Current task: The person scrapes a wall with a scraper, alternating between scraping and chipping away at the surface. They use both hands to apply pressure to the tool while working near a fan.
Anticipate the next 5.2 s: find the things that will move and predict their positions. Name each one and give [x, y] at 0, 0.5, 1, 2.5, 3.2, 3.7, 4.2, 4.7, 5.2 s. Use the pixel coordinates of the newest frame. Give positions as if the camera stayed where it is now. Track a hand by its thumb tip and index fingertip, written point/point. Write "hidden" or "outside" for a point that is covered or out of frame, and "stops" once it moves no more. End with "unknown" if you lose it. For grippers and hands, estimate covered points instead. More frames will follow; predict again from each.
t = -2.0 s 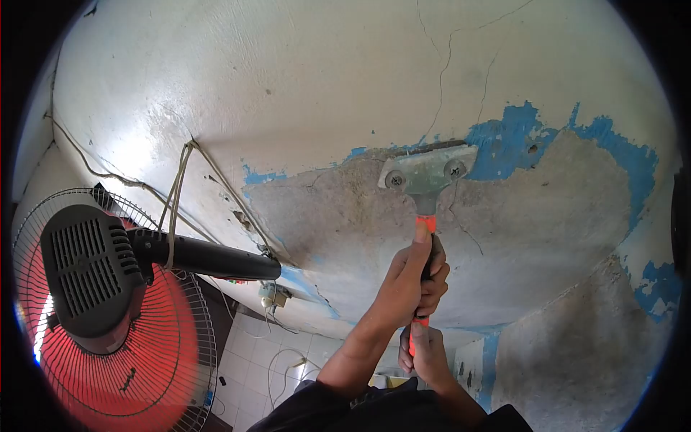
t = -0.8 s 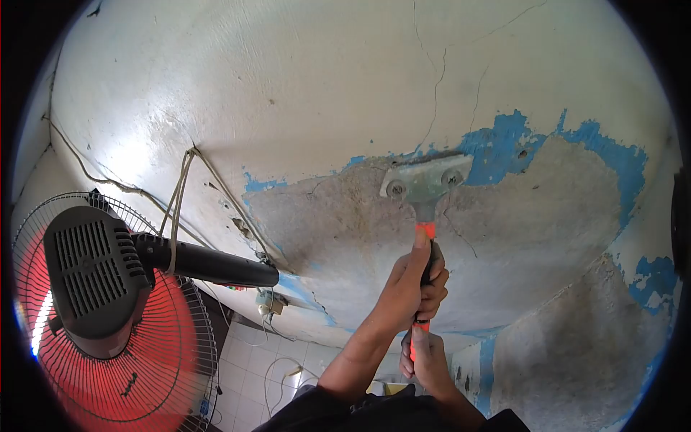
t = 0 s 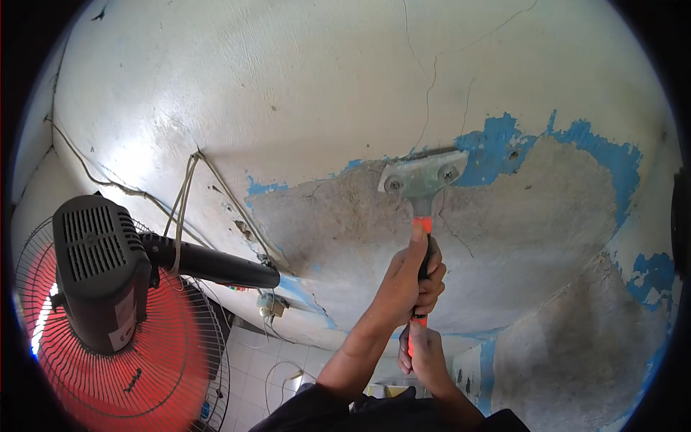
wide scraper with orange and black handle: [423, 225] [425, 231] [429, 233] [430, 231] [426, 230] [407, 232] [409, 241] [424, 240] [434, 244]
left hand: [413, 229]/[429, 272] [415, 232]/[429, 273] [422, 236]/[433, 275] [421, 229]/[433, 271] [416, 232]/[431, 273] [404, 233]/[405, 274] unknown

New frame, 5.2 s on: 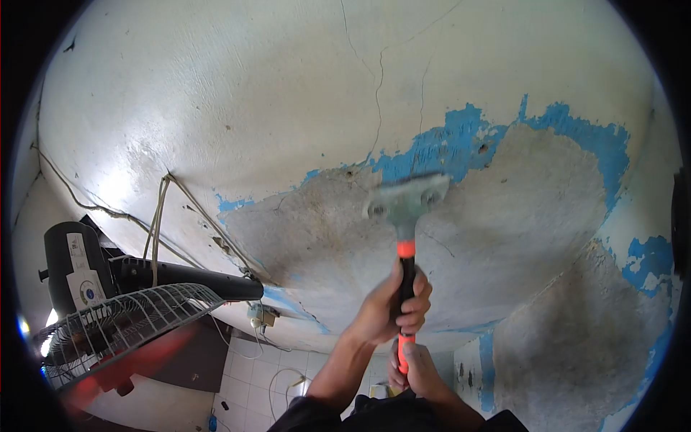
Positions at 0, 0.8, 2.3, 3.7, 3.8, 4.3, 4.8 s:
wide scraper with orange and black handle: [406, 248] [396, 249] [412, 267] [449, 254] [455, 244] [432, 260] [431, 250]
left hand: [392, 259]/[416, 289] [376, 262]/[397, 295] [397, 272]/[417, 308] [441, 263]/[460, 300] [446, 254]/[463, 293] [425, 268]/[443, 304] [421, 262]/[438, 302]
right hand: [406, 341]/[396, 367] [396, 346]/[374, 372] [403, 355]/[391, 386] [439, 350]/[429, 378] [441, 343]/[429, 373] [421, 356]/[419, 381] [419, 349]/[410, 377]

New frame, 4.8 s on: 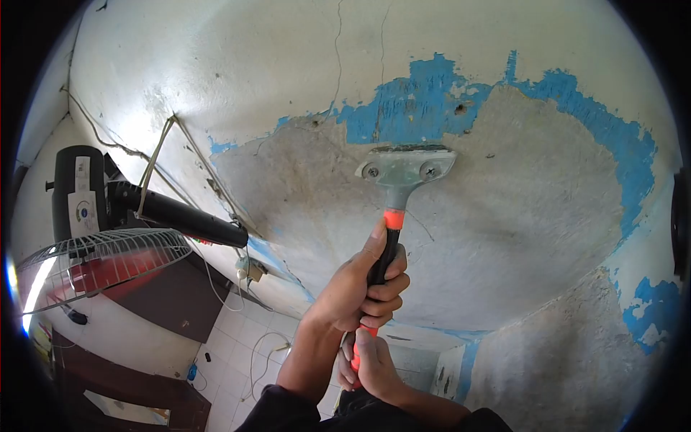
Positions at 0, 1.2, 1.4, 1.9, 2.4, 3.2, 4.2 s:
wide scraper with orange and black handle: [394, 219] [380, 228] [391, 215] [391, 240] [379, 249] [360, 230] [356, 228]
left hand: [373, 226]/[386, 278] [359, 231]/[370, 284] [371, 218]/[381, 273] [373, 242]/[386, 289] [356, 269]/[362, 300] [327, 239]/[335, 281] [323, 231]/[332, 278]
right hand: [360, 327]/[347, 356] [353, 328]/[333, 357] [362, 314]/[341, 346] [373, 342]/[354, 358] [353, 341]/[335, 360] [324, 324]/[307, 345] [317, 323]/[301, 341]

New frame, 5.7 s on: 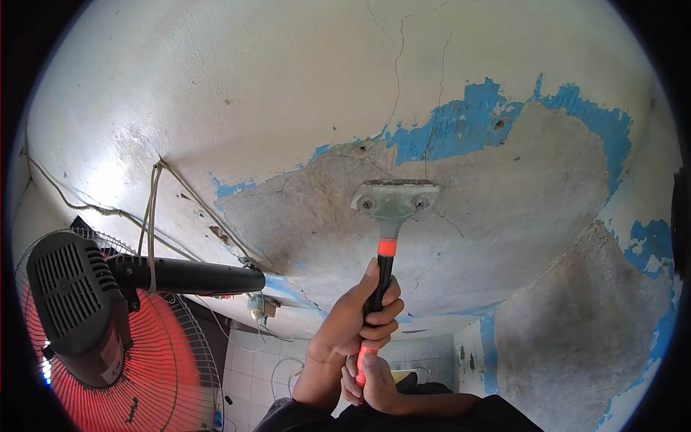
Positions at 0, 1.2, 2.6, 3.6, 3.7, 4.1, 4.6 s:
wide scraper with orange and black handle: [387, 247] [382, 242] [381, 238] [386, 222] [394, 215] [381, 229] [385, 228]
left hand: [369, 259]/[384, 302] [364, 251]/[378, 291] [359, 256]/[379, 287] [361, 242]/[387, 275] [366, 235]/[390, 268] [355, 247]/[381, 279] [360, 243]/[385, 279]
right hand: [368, 350]/[351, 374] [357, 342]/[339, 366] [352, 347]/[324, 369] [350, 337]/[310, 357] [353, 331]/[312, 354] [345, 339]/[311, 362] [352, 333]/[317, 358]

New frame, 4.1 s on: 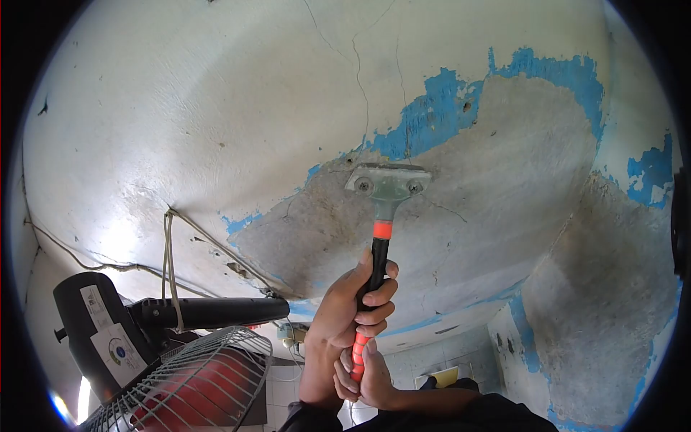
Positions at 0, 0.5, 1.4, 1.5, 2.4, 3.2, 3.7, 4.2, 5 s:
wide scraper with orange and black handle: [382, 230] [386, 228] [378, 227] [383, 215] [410, 216] [451, 220] [466, 210] [463, 214] [467, 208]
left hand: [361, 250]/[392, 275] [365, 245]/[395, 273] [361, 249]/[389, 274] [364, 238]/[395, 264] [395, 238]/[426, 261] [444, 236]/[471, 262] [457, 227]/[490, 253] unknown
right hand: [372, 340]/[344, 370] [377, 333]/[350, 365] [373, 334]/[351, 366] [375, 330]/[354, 362] [413, 323]/[403, 356] [473, 308]/[470, 339] [491, 301]/[490, 335] [496, 299]/[497, 333] [498, 298]/[497, 332]

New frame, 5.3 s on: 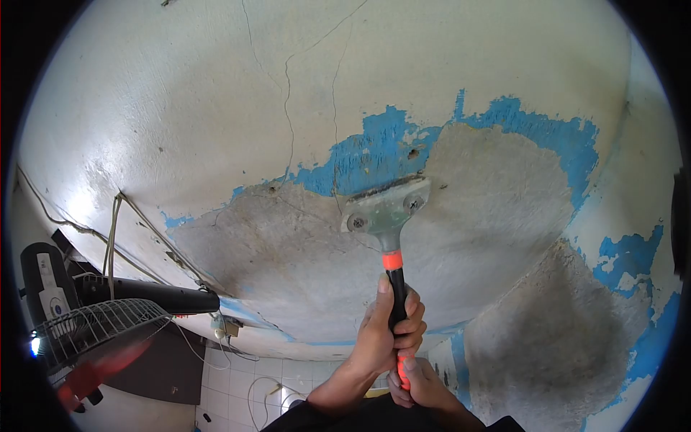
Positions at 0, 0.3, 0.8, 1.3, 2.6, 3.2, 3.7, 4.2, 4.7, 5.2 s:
wide scraper with orange and black handle: [393, 260] [389, 259] [387, 256] [388, 259] [390, 257] [390, 258] [395, 256] [395, 254] [379, 269] [378, 264]

